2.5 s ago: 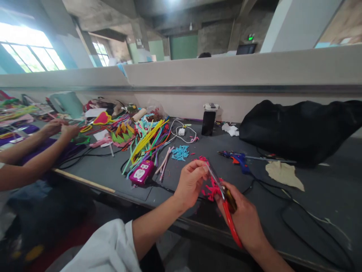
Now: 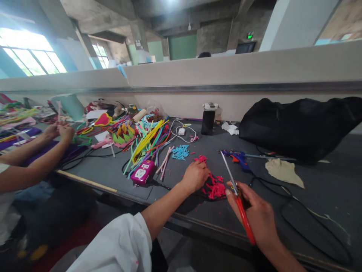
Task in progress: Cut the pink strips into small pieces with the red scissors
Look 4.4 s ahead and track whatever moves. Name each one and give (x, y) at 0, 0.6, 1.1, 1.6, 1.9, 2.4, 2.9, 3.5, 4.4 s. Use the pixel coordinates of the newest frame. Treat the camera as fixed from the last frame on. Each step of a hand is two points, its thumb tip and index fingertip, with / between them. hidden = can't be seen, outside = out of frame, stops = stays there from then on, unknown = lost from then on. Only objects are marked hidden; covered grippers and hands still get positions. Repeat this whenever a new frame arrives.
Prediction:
red-handled scissors: (237, 193) (238, 190) (237, 183) (240, 184) (237, 186) (224, 194) (225, 194) (225, 194) (242, 185)
short pink strip: (209, 175) (216, 179) (218, 184) (225, 189) (223, 189) (206, 165) (206, 164) (206, 165) (225, 190)
left hand: (210, 174)/(209, 176) (214, 179)/(214, 180) (216, 184)/(216, 185) (224, 188)/(224, 188) (222, 188)/(221, 188) (206, 165)/(205, 165) (208, 166)/(206, 166) (207, 166)/(206, 166) (224, 192)/(224, 193)
right hand: (230, 193)/(229, 183) (230, 189)/(230, 178) (228, 184)/(229, 172) (231, 185)/(231, 173) (228, 186)/(229, 175) (222, 195)/(222, 182) (225, 195)/(222, 184) (225, 194)/(221, 184) (229, 185)/(232, 174)

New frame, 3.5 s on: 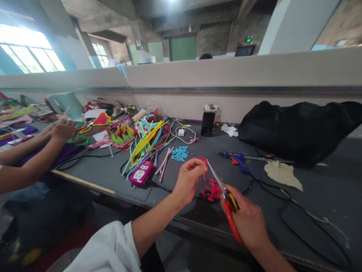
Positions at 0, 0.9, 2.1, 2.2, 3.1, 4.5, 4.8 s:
red-handled scissors: (225, 196) (242, 188) (220, 197) (220, 197) (221, 198) (242, 189) (242, 190)
short pink strip: (206, 167) (225, 192) (205, 166) (205, 166) (206, 167) (227, 194) (226, 193)
left hand: (208, 168)/(206, 168) (224, 194)/(224, 196) (207, 168)/(205, 169) (207, 168)/(206, 169) (208, 169)/(206, 169) (225, 194)/(228, 196) (223, 191)/(224, 193)
right hand: (225, 197)/(221, 187) (230, 187)/(232, 176) (216, 199)/(217, 187) (216, 199)/(217, 187) (218, 196)/(218, 188) (233, 188)/(232, 176) (232, 188)/(232, 177)

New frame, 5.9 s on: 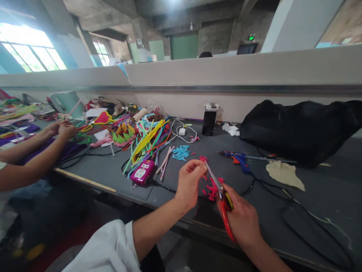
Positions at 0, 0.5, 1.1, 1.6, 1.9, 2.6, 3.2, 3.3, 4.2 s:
red-handled scissors: (221, 196) (226, 196) (226, 196) (226, 197) (227, 197) (229, 195) (240, 194) (240, 194) (226, 196)
short pink strip: hidden hidden hidden hidden hidden hidden hidden (206, 177) (207, 161)
left hand: (207, 166)/(206, 170) (206, 165)/(205, 168) (209, 166)/(209, 168) (210, 167)/(209, 168) (210, 167)/(209, 169) (208, 166)/(208, 168) (205, 176)/(208, 176) (206, 179)/(205, 179) (208, 165)/(207, 166)
right hand: (223, 198)/(219, 185) (224, 194)/(222, 185) (225, 196)/(222, 185) (226, 197)/(222, 186) (227, 197)/(223, 186) (227, 195)/(225, 185) (235, 194)/(235, 184) (235, 193)/(235, 183) (226, 195)/(224, 183)

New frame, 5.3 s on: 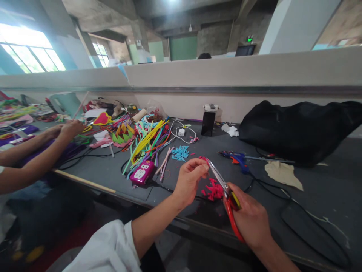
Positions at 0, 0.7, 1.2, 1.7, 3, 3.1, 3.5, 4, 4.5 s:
red-handled scissors: (227, 194) (244, 198) (247, 190) (242, 192) (223, 196) (223, 196) (224, 196) (241, 196) (251, 195)
short pink strip: (208, 165) (224, 191) (226, 190) (226, 193) (206, 166) (206, 166) (206, 165) (217, 176) (229, 194)
left hand: (209, 166)/(208, 168) (219, 197)/(222, 195) (223, 189)/(225, 189) (224, 192)/(227, 195) (208, 168)/(206, 169) (208, 167)/(206, 169) (208, 167)/(205, 169) (218, 179)/(217, 178) (227, 197)/(229, 196)
right hand: (230, 197)/(226, 185) (231, 193)/(232, 179) (236, 188)/(236, 174) (232, 189)/(234, 175) (225, 197)/(221, 185) (225, 198)/(221, 185) (226, 197)/(221, 186) (230, 192)/(232, 179) (236, 192)/(236, 179)

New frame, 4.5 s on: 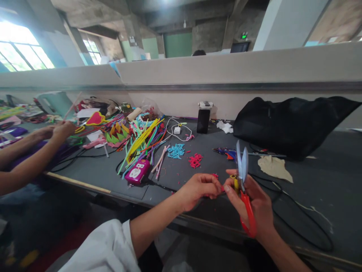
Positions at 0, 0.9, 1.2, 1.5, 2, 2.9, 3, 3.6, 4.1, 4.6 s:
red-handled scissors: (243, 189) (218, 194) (217, 193) (218, 194) (218, 194) (231, 189) (235, 188) (233, 189) (222, 193) (220, 192)
short pink strip: (222, 189) (201, 164) (200, 163) (200, 163) (200, 163) (199, 161) (196, 163) hidden hidden hidden
short pink strip: hidden hidden hidden hidden hidden hidden hidden (205, 176) (200, 160) (201, 162)
left hand: (220, 192)/(222, 191) (203, 166)/(201, 168) (202, 165)/(199, 166) (203, 165)/(200, 166) (203, 165)/(201, 166) (198, 164)/(199, 165) (197, 166)/(199, 166) (204, 174)/(205, 175) (201, 164)/(200, 165) (202, 165)/(201, 166)
right hand: (229, 187)/(229, 174) (215, 193)/(214, 181) (217, 194)/(214, 182) (217, 194)/(214, 183) (217, 194)/(214, 183) (224, 188)/(224, 180) (228, 186)/(228, 179) (227, 187)/(228, 179) (222, 192)/(219, 180) (220, 193)/(217, 182)

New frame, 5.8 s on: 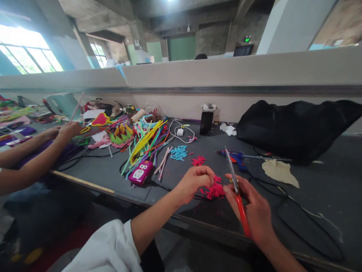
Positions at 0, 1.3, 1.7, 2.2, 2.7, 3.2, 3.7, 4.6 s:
red-handled scissors: (237, 191) (236, 188) (238, 187) (222, 193) (222, 194) (231, 193) (244, 194) (235, 193)
short pink strip: (215, 179) (222, 191) (217, 178) (204, 163) (205, 164) (207, 165) (225, 190) (214, 171)
left hand: (213, 182)/(215, 182) (220, 191)/(221, 193) (216, 179)/(216, 181) (205, 164)/(204, 166) (206, 166)/(204, 166) (208, 168)/(207, 169) (224, 192)/(225, 193) (215, 175)/(214, 175)
right hand: (228, 189)/(228, 177) (227, 187)/(227, 175) (228, 186)/(229, 174) (220, 193)/(220, 181) (223, 194)/(221, 182) (225, 190)/(225, 180) (231, 191)/(233, 176) (226, 190)/(227, 177)

